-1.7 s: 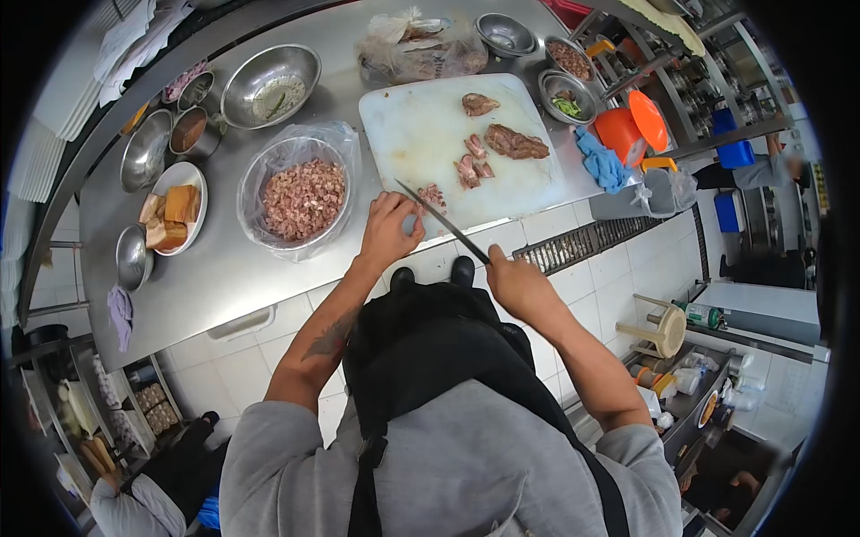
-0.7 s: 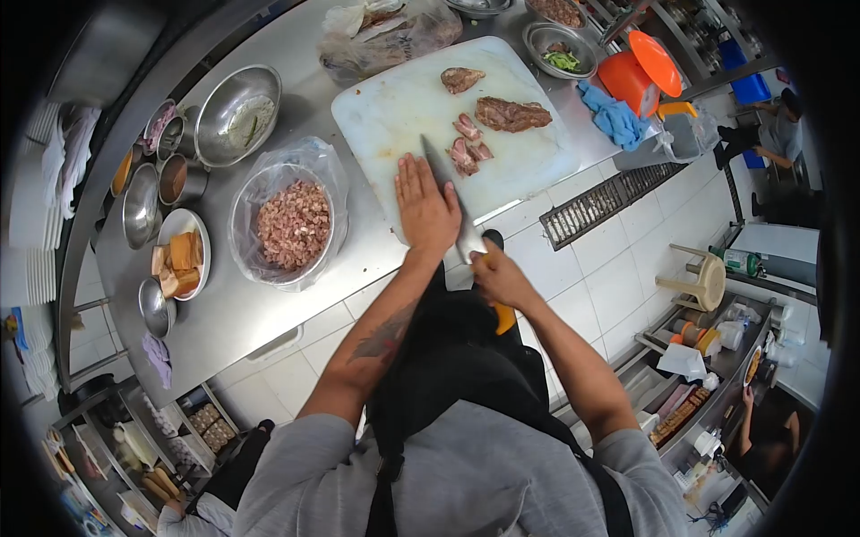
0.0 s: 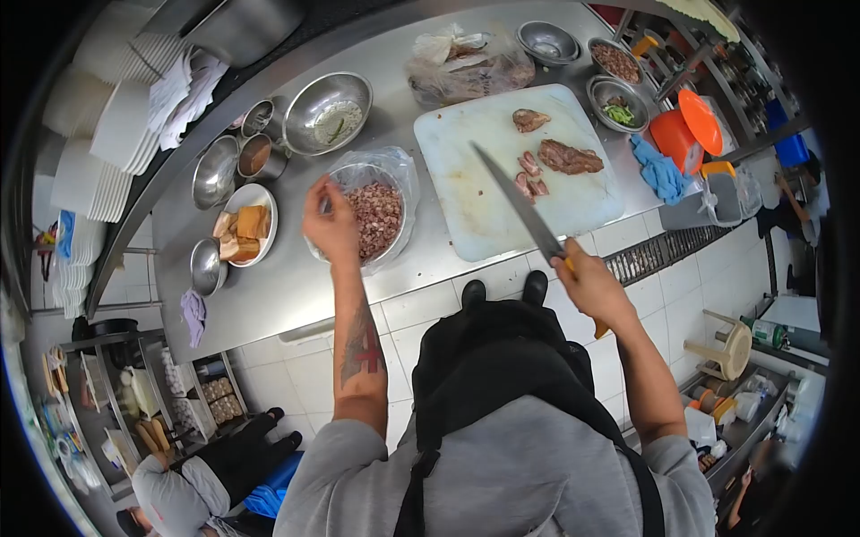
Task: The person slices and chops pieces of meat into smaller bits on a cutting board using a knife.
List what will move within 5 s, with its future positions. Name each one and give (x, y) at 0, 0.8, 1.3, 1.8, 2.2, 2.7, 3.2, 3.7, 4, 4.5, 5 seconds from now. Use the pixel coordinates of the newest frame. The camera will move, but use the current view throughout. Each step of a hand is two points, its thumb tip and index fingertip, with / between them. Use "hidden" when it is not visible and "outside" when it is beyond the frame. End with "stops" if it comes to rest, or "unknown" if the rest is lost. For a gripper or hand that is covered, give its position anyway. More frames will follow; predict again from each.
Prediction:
large knife with yellow handle: (540, 232) (596, 238) (599, 240) (556, 263) (530, 267) (540, 272) (531, 272) (523, 249) (525, 256) (533, 257) (520, 251)
small piece of pink meat: (529, 162) (529, 162) (513, 178) (495, 196) (480, 210) (495, 215) (499, 216) (492, 206) (497, 218) (500, 217) (488, 222)
left hand: (333, 187)/(329, 177) (368, 217)/(371, 209) (534, 173)/(536, 170) (476, 203)/(486, 196) (466, 220)/(473, 208) (490, 226)/(496, 218) (492, 223)/(497, 216) (490, 223)/(493, 216) (493, 218)/(498, 211) (496, 224)/(502, 219) (490, 233)/(492, 228)
right hand: (553, 266)/(561, 252) (594, 267)/(604, 274) (599, 267)/(602, 261) (567, 289)/(574, 287) (542, 290)/(553, 290) (551, 291)/(551, 262) (538, 293)/(542, 263) (532, 268)/(534, 236) (535, 278)/(537, 245) (546, 280)/(545, 251) (533, 278)/(539, 264)

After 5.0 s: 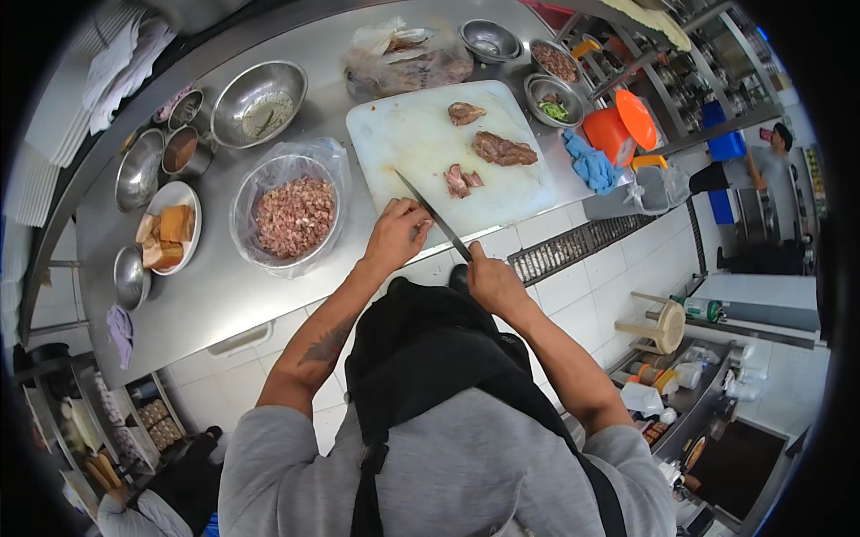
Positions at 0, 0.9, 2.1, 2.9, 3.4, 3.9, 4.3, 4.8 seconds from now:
large knife with yellow handle: (457, 242) (454, 250) (445, 235) (497, 211) (482, 252) (470, 243) (470, 259) (467, 258)
left hand: (426, 225)/(429, 220) (424, 226)/(424, 221) (412, 226)/(411, 222) (417, 211)/(433, 196) (423, 220)/(415, 208) (420, 212)/(416, 204) (419, 217)/(419, 211) (416, 217)/(418, 212)
right hand: (472, 268)/(476, 254) (471, 274)/(472, 267) (468, 254)/(467, 243) (497, 229)/(496, 232) (489, 267)/(495, 267) (481, 261)/(489, 256) (490, 286)/(492, 276) (489, 286)/(489, 274)

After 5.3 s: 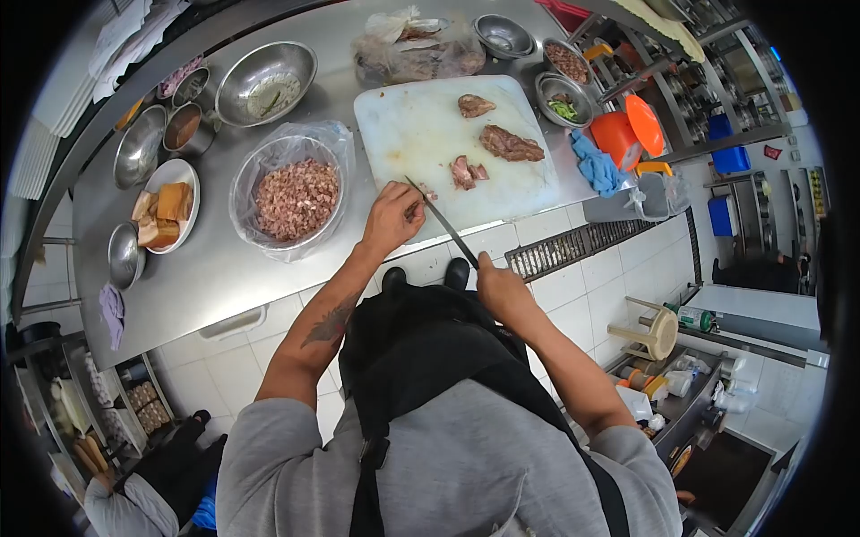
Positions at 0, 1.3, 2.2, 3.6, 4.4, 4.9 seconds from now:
large knife with yellow handle: (465, 250) (452, 238) (445, 238) (449, 262) (479, 250) (426, 244)
left hand: (417, 209)/(418, 204) (410, 208)/(410, 203) (407, 213)/(407, 207) (400, 224)/(401, 217) (424, 196)/(412, 172) (404, 172)/(396, 144)
right hand: (483, 276)/(485, 267) (473, 261)/(474, 255) (462, 263)/(465, 255) (466, 286)/(470, 277) (485, 271)/(484, 271) (424, 258)/(428, 254)

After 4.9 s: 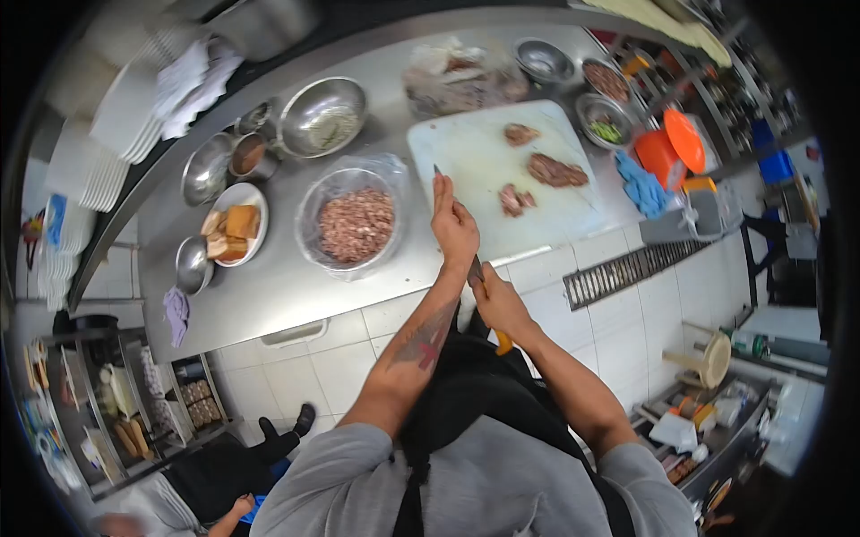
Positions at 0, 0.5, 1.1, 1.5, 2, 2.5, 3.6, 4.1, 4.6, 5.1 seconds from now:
large knife with yellow handle: (474, 268) (527, 244) (594, 246) (592, 248) (565, 255) (541, 265) (536, 269) (526, 267) (511, 242) (509, 237)
chunk of pink meat: (511, 200) (511, 200) (511, 200) (515, 202) (468, 181) (491, 226) (498, 218) stops
left hand: (454, 202)/(446, 176) (312, 201)/(324, 195) (508, 209)/(519, 199) (508, 208)/(518, 199) (477, 183)/(473, 178) (473, 237)/(475, 209) (490, 228)/(492, 219) (490, 221)/(490, 211) (489, 220)/(491, 212) (491, 223)/(494, 217)
right hand: (473, 282)/(477, 278) (536, 269)/(546, 263) (602, 273)/(604, 273) (596, 275)/(598, 275) (570, 280)/(567, 275) (550, 285)/(554, 276) (542, 288)/(544, 255) (532, 286)/(537, 253) (515, 256)/(520, 228) (514, 250)/(518, 219)

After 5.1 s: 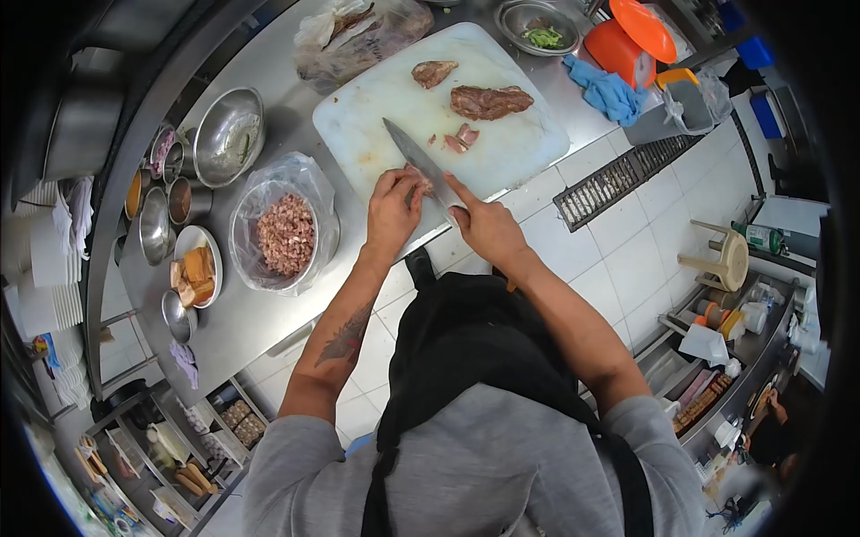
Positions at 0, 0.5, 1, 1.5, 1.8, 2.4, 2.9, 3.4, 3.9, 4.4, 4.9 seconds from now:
large knife with yellow handle: (446, 197) (475, 228) (447, 209) (422, 190) (423, 193) (475, 200) (484, 220) (482, 237) (455, 223) stops
chunk of pink meat: (421, 181) (424, 191) (420, 187) (403, 175) (405, 178) (411, 185) (406, 189) (421, 211) (406, 200) stops
left hand: (421, 188)/(422, 180) (417, 188)/(416, 179) (414, 189)/(417, 181) (409, 190)/(409, 182) (408, 184)/(401, 178) (409, 207)/(413, 177) (387, 193)/(396, 168) (420, 223)/(423, 201) (416, 212)/(408, 193) (397, 197)/(391, 190) (402, 199)/(397, 193)
right hand: (455, 211)/(451, 174) (489, 247)/(482, 207) (454, 224)/(454, 188) (427, 207)/(422, 166) (430, 206)/(416, 167) (490, 222)/(489, 198) (504, 245)/(507, 225) (502, 261)/(504, 241) (474, 245)/(477, 229) (489, 249)/(489, 231) (484, 245)/(482, 231)

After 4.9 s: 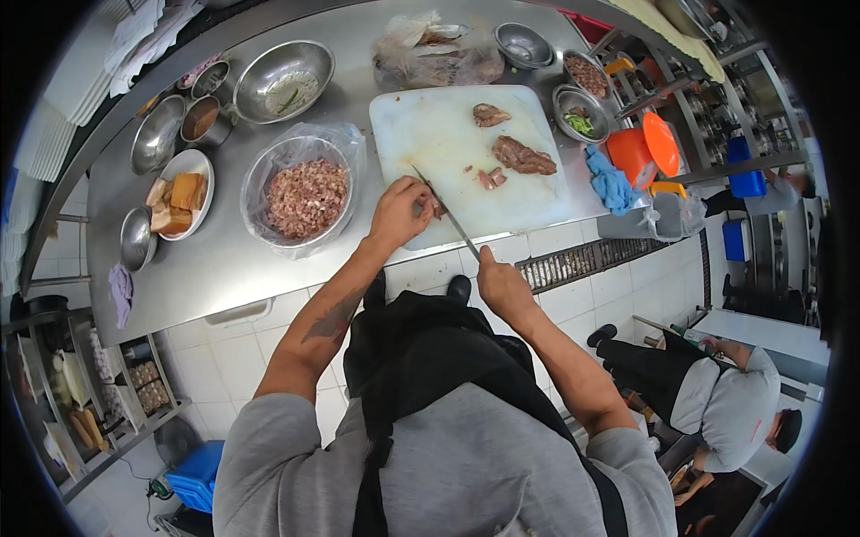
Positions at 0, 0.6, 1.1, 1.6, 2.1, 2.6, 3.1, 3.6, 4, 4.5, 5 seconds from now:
large knife with yellow handle: (469, 243) (468, 243) (468, 243) (469, 246) (468, 245) (469, 245) (462, 237) (515, 246) (528, 261) (507, 255) (503, 248)
left hand: (431, 207)/(430, 200) (434, 211)/(432, 204) (431, 209)/(430, 202) (430, 211)/(428, 204) (427, 216)/(428, 209) (425, 213)/(425, 208) (426, 215)/(426, 208) (426, 150)/(429, 152) (428, 209)/(452, 192) (403, 210)/(399, 195) (447, 205)/(446, 189)
right hand: (487, 271)/(487, 258) (486, 270)/(489, 263) (486, 269)/(487, 261) (488, 273)/(489, 264) (489, 273)/(488, 261) (490, 272)/(491, 262) (486, 259)/(487, 247) (522, 263)/(516, 260) (535, 280)/(532, 273) (511, 274)/(516, 271) (510, 268)/(517, 266)

